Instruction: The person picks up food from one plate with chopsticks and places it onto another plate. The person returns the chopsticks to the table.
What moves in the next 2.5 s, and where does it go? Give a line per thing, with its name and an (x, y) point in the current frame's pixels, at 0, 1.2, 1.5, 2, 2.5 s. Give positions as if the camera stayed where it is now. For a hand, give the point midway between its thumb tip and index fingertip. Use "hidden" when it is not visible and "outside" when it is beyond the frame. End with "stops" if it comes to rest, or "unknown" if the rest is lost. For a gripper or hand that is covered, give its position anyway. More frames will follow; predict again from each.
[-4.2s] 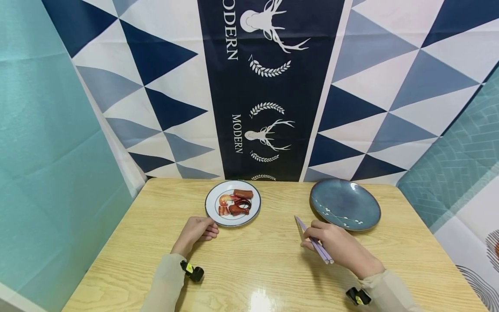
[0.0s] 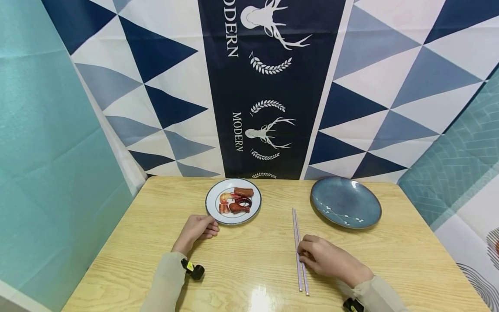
pair of purple chopsticks: (299, 249) (296, 243) (293, 241) (282, 240) hidden
right hand: (307, 258) (301, 248) (298, 246) (287, 253) unknown

